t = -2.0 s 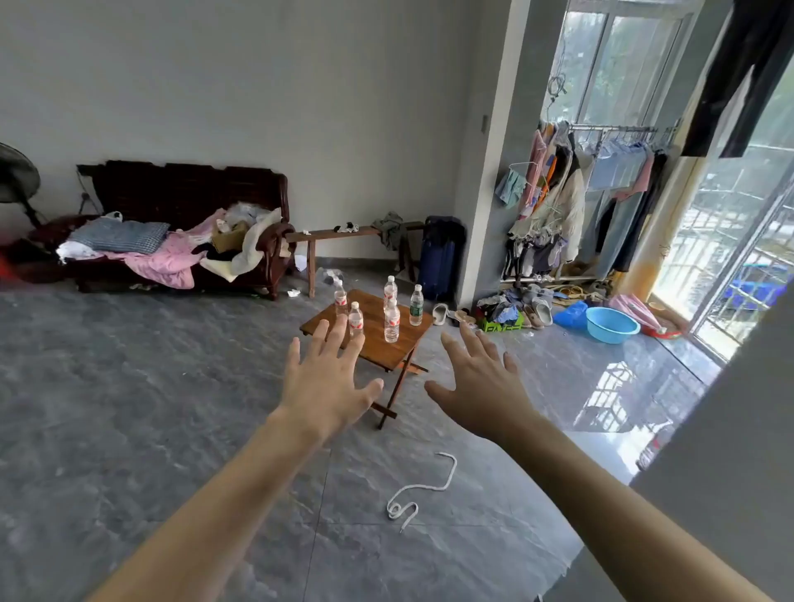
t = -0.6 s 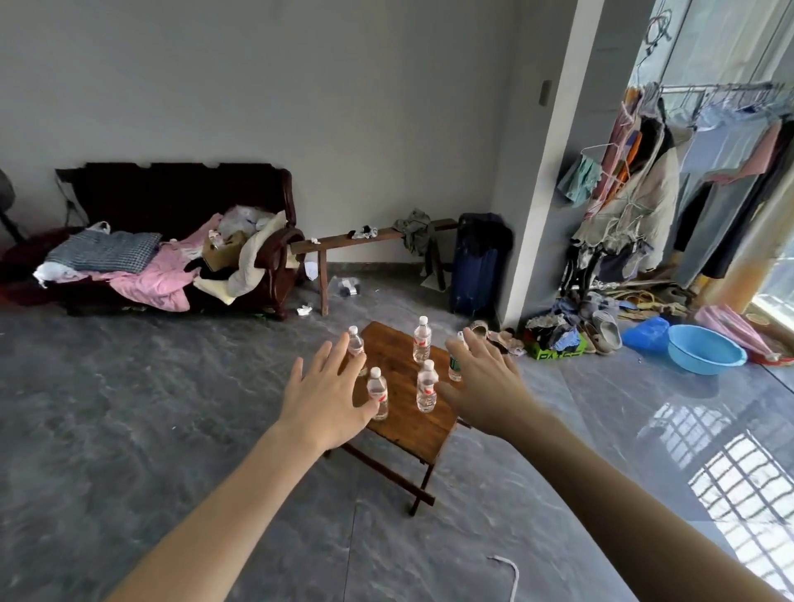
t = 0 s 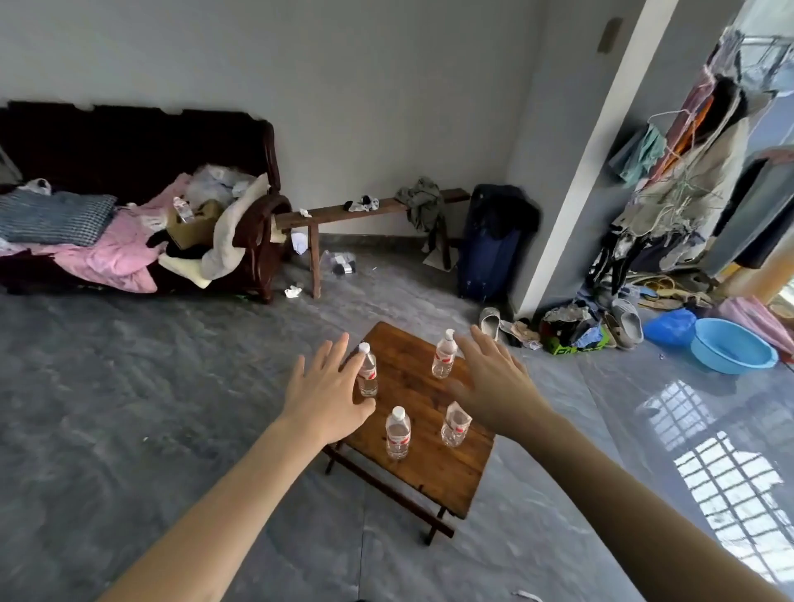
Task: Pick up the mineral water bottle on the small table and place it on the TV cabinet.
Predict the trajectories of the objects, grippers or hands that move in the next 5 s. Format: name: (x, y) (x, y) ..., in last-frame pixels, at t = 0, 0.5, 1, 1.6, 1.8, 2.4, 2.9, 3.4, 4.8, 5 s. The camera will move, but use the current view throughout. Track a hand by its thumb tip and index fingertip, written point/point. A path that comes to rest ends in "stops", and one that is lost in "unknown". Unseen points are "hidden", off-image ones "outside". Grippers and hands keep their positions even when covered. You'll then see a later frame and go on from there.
clear water bottle with white cap and red label: (397, 433) (397, 433) (397, 433) (405, 406) (417, 374) (494, 255) (595, 209) (598, 175) hidden hidden
left hand: (376, 392)/(363, 342) (383, 409)/(380, 372) (394, 450)/(387, 408) (410, 424)/(406, 396) (422, 395)/(416, 364) (509, 260)/(493, 239) (607, 222)/(599, 191) (605, 189)/(612, 160) unknown
right hand: (444, 378)/(453, 333) (429, 401)/(438, 372) (419, 458)/(424, 435) (424, 443)/(413, 444) (439, 415)/(419, 420) (494, 324)/(463, 333) (586, 289)/(546, 301) (596, 263)/(558, 270) unknown

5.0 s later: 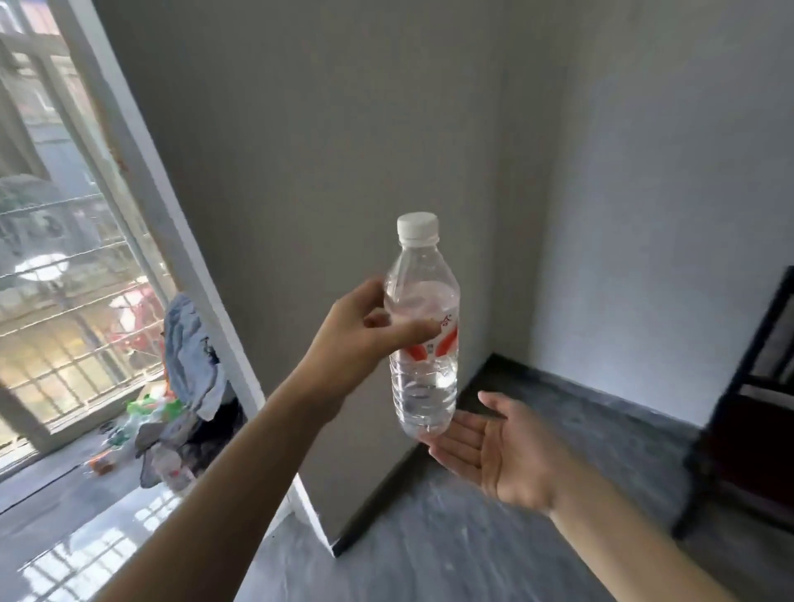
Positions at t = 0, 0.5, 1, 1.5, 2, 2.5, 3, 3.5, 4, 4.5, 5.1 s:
clear water bottle with white cap and red label: (423, 329) (619, 322) outside outside outside outside outside outside outside outside outside
left hand: (430, 333)/(418, 298) (641, 327)/(630, 287) outside unknown
right hand: (473, 397)/(434, 422) (649, 404)/(589, 412) outside outside outside outside outside outside outside outside outside

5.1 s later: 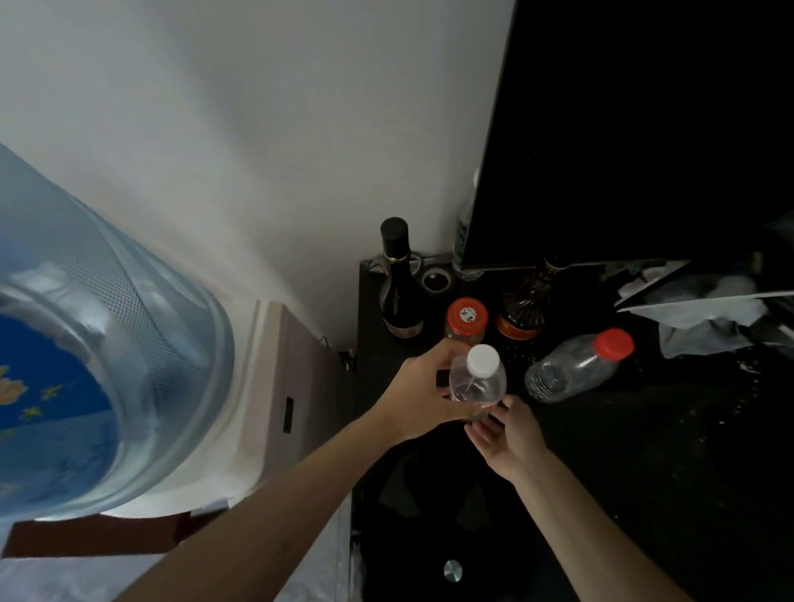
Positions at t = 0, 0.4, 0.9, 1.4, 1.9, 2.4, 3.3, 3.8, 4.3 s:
left hand: (479, 405)/(471, 351) (486, 405)/(478, 349) (395, 417)/(400, 345) outside unknown
right hand: (498, 399)/(485, 394) (500, 399)/(488, 402) (442, 446)/(445, 410) outside unknown

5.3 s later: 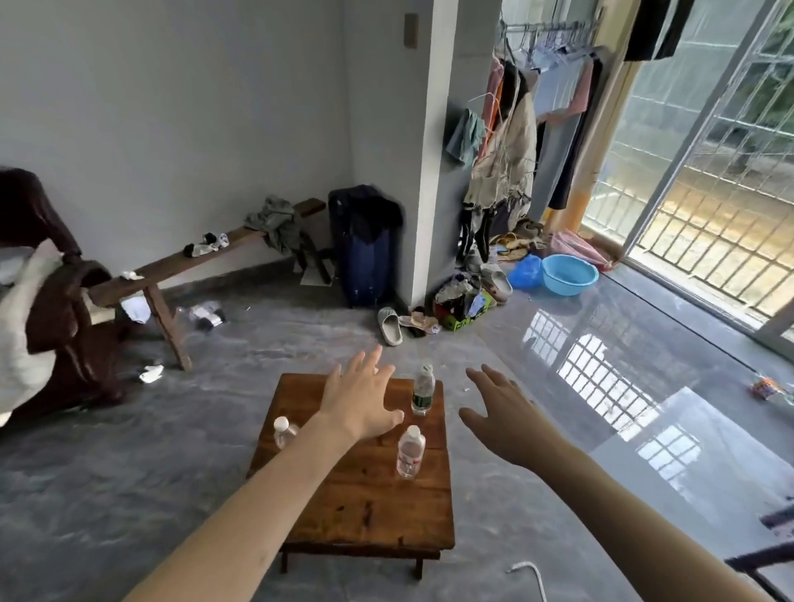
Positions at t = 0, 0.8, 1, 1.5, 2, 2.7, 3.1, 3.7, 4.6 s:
clear water bottle with white cap and red label: (411, 452) (411, 452) (411, 452) (412, 447) (425, 378) (537, 258) (683, 268) outside hidden
left hand: (404, 410)/(393, 359) (407, 456)/(395, 415) (424, 461)/(395, 425) (424, 452)/(408, 430) (435, 389)/(421, 363) (557, 268)/(538, 230) (718, 283)/(706, 219) outside unknown
right hand: (458, 405)/(468, 364) (435, 437)/(436, 425) (433, 456)/(437, 443) (428, 455)/(419, 456) (440, 404)/(422, 417) (550, 318)/(511, 334) (673, 353)/(613, 353) outside unknown

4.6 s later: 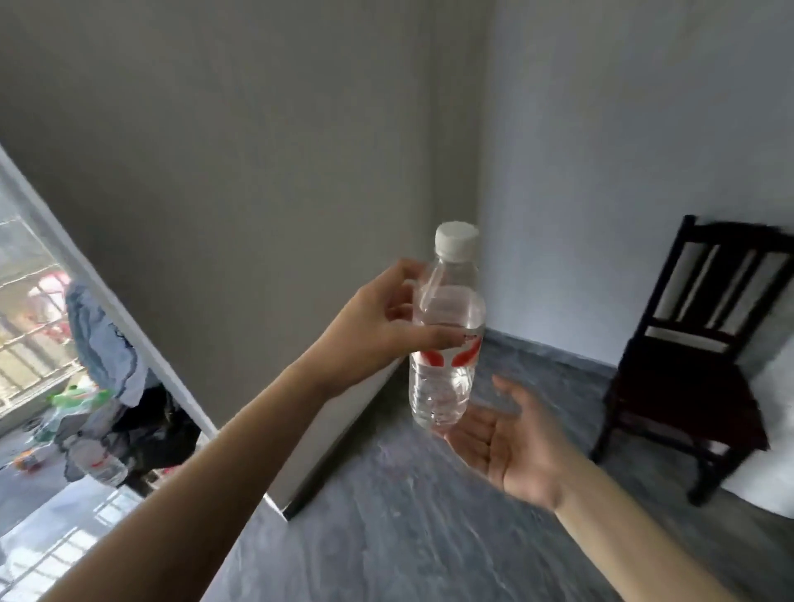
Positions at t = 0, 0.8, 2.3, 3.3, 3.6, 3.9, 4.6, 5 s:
clear water bottle with white cap and red label: (447, 329) (712, 359) outside outside outside outside outside outside
left hand: (459, 338)/(440, 285) (738, 366)/(742, 322) outside outside outside outside outside outside
right hand: (487, 379)/(438, 410) (724, 437)/(644, 438) outside outside outside outside outside outside

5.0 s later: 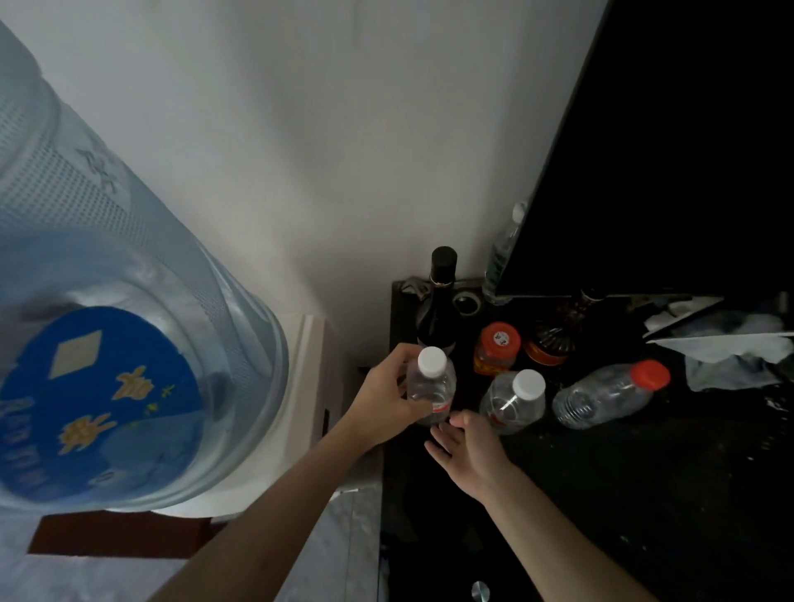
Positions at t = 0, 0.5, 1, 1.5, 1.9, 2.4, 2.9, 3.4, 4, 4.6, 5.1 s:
left hand: (433, 403)/(428, 359) (420, 434)/(409, 354) (362, 526)/(348, 453) outside unknown
right hand: (451, 429)/(449, 415) (453, 427)/(449, 425) (399, 528)/(395, 469) outside unknown

